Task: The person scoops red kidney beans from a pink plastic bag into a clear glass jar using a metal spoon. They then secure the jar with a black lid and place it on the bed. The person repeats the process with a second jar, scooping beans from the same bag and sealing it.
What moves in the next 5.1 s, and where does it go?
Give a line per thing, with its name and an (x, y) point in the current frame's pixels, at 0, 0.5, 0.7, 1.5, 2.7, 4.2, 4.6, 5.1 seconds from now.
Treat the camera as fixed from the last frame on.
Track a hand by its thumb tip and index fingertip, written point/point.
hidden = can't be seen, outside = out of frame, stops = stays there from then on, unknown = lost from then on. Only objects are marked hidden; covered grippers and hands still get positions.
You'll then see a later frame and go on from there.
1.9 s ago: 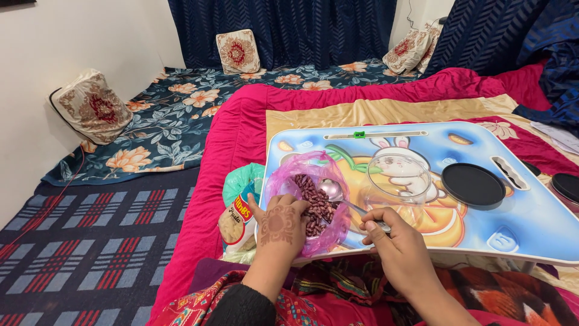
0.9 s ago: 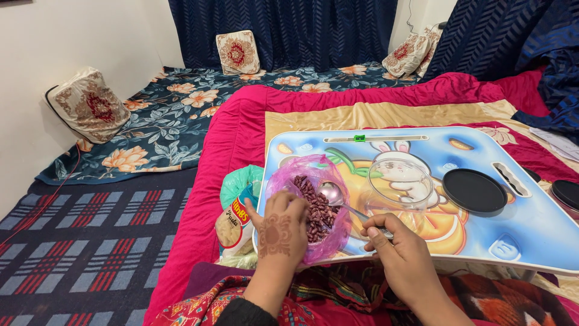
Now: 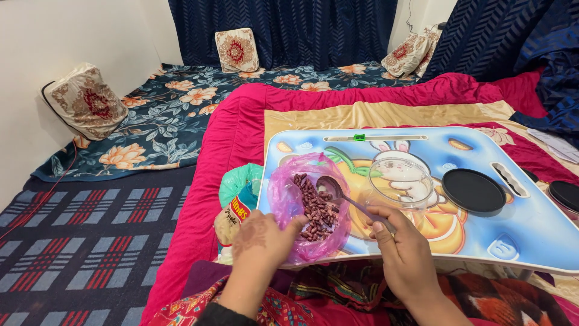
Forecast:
pink plastic bag of kidney beans: (308, 205) (306, 196) (311, 186) (305, 200) stops
metal spoon: (355, 204) (352, 214) (356, 217) (347, 217) (353, 213) (462, 182) (476, 188) (473, 192)
left hand: (307, 214)/(273, 224) (295, 198)/(293, 190) (298, 185)/(301, 173) (293, 214)/(284, 206) (291, 215)/(286, 209) (292, 215)/(287, 215) stops
right hand: (377, 223)/(369, 210) (386, 225)/(371, 218) (384, 227)/(368, 220) (392, 221)/(377, 219) (393, 219)/(379, 216) (542, 187)/(517, 188) (565, 195)/(539, 193) (559, 192)/(533, 194)

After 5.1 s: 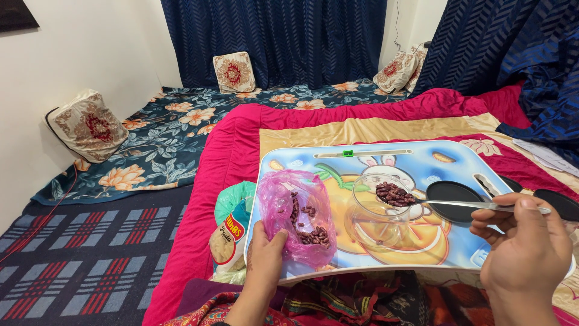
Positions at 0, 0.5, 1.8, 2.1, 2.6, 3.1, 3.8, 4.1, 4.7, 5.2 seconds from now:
metal spoon: (451, 203) (448, 204) (432, 206) (419, 208) (404, 210) (402, 207) (436, 202) (397, 214) (356, 231) (359, 233)
left hand: (283, 232)/(278, 230) (282, 232)/(278, 227) (282, 231)/(278, 227) (282, 231)/(278, 229) (281, 231)/(277, 228) (281, 232)/(277, 228) (281, 232)/(277, 226) (287, 232)/(277, 227) (316, 249)/(270, 213) (294, 251)/(261, 209)
right hand: (527, 200)/(504, 203) (523, 200)/(500, 202) (497, 202)/(477, 205) (477, 202)/(459, 204) (444, 205)/(430, 205) (437, 209)/(423, 204) (503, 203)/(485, 201) (464, 225)/(448, 217) (385, 237)/(378, 230) (396, 230)/(386, 231)

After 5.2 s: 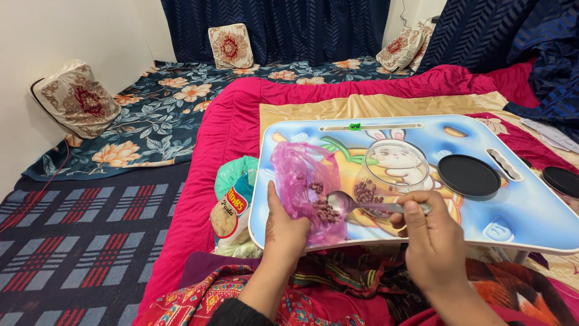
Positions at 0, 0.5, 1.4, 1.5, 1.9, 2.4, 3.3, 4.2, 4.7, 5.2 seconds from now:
pink plastic bag of kidney beans: (309, 191) (304, 180) (296, 182) (296, 183) stops
metal spoon: (373, 206) (357, 206) (354, 203) (357, 200) (362, 199) (379, 196) (443, 181) (427, 181) (434, 181) (350, 203)
left hand: (302, 225)/(267, 182) (302, 209)/(282, 173) (291, 207)/(282, 182) (289, 207)/(284, 186) (291, 203)/(286, 185) (300, 189)/(285, 180) (298, 195)/(286, 186) (297, 196)/(288, 186) (287, 210)/(261, 187) (297, 201)/(258, 189)
right hand: (413, 203)/(401, 204) (391, 212)/(383, 212) (397, 209)/(390, 209) (402, 208)/(395, 205) (409, 204)/(398, 205) (441, 197)/(425, 199) (516, 182)/(498, 185) (470, 188)/(457, 183) (514, 200)/(497, 195) (383, 219)/(374, 212)

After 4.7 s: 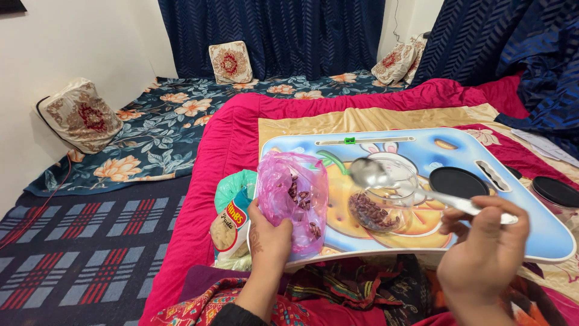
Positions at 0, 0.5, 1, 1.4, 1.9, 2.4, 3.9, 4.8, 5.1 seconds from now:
metal spoon: (422, 192) (344, 214) (345, 219) (349, 228) (347, 228) (345, 229) (423, 188) (426, 189) (430, 188)
left hand: (284, 222)/(259, 200) (294, 213)/(257, 201) (291, 236)/(259, 203) (287, 227)/(263, 202) (288, 233)/(279, 207) (301, 219)/(268, 203) (282, 226)/(265, 203) stops
right hand: (496, 209)/(482, 205) (377, 230)/(368, 223) (385, 232)/(374, 225) (387, 228)/(377, 225) (378, 224)/(374, 227) (378, 225)/(369, 229) (499, 188)/(481, 191) (478, 188)/(466, 188) (485, 190)/(471, 189)

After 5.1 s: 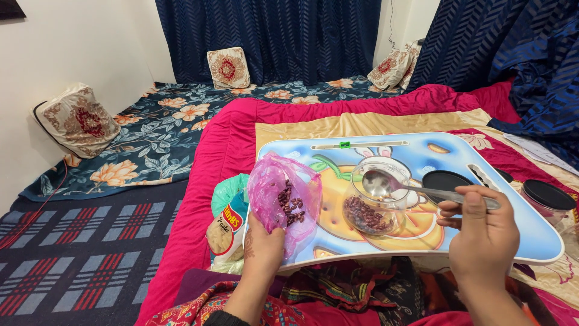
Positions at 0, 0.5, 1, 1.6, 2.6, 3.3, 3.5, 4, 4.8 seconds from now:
metal spoon: (422, 190) (325, 209) (310, 203) (314, 216) (322, 215) (330, 221) (331, 221) (337, 218) (351, 213)
left hand: (275, 230)/(260, 209) (274, 231)/(260, 211) (274, 231)/(260, 210) (273, 232)/(261, 211) (275, 219)/(275, 215) (276, 210)/(273, 215) (279, 214)/(276, 219) (278, 214)/(279, 207) (277, 217)/(263, 202)
right hand: (476, 191)/(462, 191) (365, 241)/(353, 231) (338, 237)/(327, 226) (334, 243)/(323, 233) (349, 232)/(337, 224) (369, 224)/(355, 222) (368, 223)/(356, 222) (372, 220)/(359, 218) (400, 210)/(381, 212)

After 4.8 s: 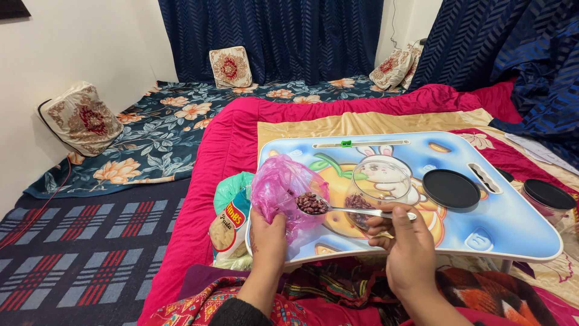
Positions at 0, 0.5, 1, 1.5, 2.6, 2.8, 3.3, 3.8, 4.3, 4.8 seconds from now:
metal spoon: (353, 211) (412, 186) (418, 190) (416, 185) (320, 199) (324, 205) (329, 209) (333, 209) (353, 199) (422, 177)
left hand: (279, 214)/(266, 199) (279, 216)/(267, 201) (278, 217)/(269, 204) (275, 219)/(262, 205) (272, 211)/(271, 215) (274, 209)/(278, 210) (277, 193)/(275, 196) (274, 197)/(277, 193) (275, 204)/(257, 199) (274, 205)/(257, 201)
right hand: (401, 208)/(383, 210) (485, 189)/(460, 190) (467, 186)/(452, 189) (466, 197)/(449, 191) (342, 213)/(329, 203) (350, 214)/(339, 209) (359, 213)/(347, 211) (368, 214)/(355, 211) (400, 205)/(385, 204) (495, 184)/(475, 182)

